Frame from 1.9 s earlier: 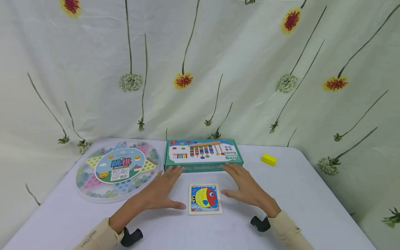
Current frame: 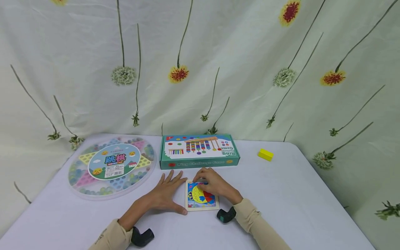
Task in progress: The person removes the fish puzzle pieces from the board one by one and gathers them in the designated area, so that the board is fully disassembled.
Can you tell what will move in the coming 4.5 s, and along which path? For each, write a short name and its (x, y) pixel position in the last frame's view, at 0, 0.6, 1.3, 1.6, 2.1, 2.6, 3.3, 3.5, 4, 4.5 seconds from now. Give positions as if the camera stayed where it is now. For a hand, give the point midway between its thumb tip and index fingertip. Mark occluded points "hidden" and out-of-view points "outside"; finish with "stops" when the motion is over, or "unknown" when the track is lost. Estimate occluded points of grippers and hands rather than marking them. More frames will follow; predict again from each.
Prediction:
blue and yellow corner puzzle piece: (193, 187) (193, 187) (193, 187) (192, 185) (192, 185) (193, 183) (220, 180) (225, 180) (227, 183) (226, 184)
right hand: (188, 184) (188, 184) (188, 183) (187, 182) (187, 182) (188, 178) (213, 175) (220, 176) (221, 179) (220, 180)

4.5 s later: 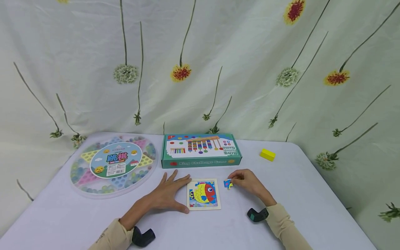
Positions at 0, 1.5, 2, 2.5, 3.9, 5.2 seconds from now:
right hand: (221, 179) (201, 179) (192, 186) (191, 187) (195, 184) (195, 182)

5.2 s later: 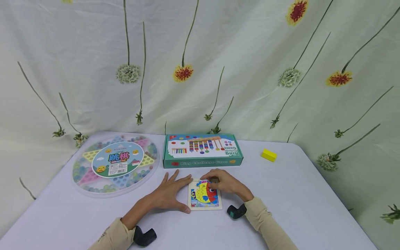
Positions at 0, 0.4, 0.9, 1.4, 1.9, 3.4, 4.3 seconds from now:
yellow, blue and red edge puzzle piece: (203, 185) (203, 184) (203, 183) (209, 177) (229, 177) (242, 184) (242, 184)
right hand: (197, 182) (197, 182) (197, 180) (204, 175) (225, 174) (238, 181) (238, 181)

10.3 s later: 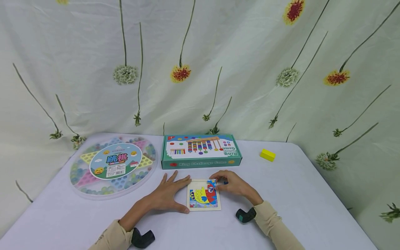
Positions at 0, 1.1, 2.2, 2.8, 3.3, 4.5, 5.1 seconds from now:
blue and red corner puzzle piece: (212, 183) (223, 182) (250, 181) (256, 183) (254, 184) stops
right hand: (204, 184) (215, 180) (243, 179) (248, 182) (246, 183) (241, 179) (219, 179)

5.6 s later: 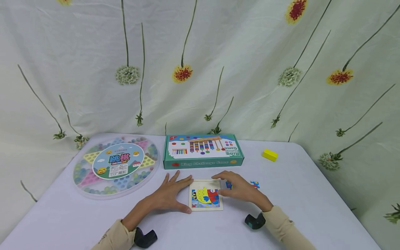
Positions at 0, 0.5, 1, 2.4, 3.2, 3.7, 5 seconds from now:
right hand: (207, 184) (198, 187) (194, 190) (194, 193) (193, 191) stops

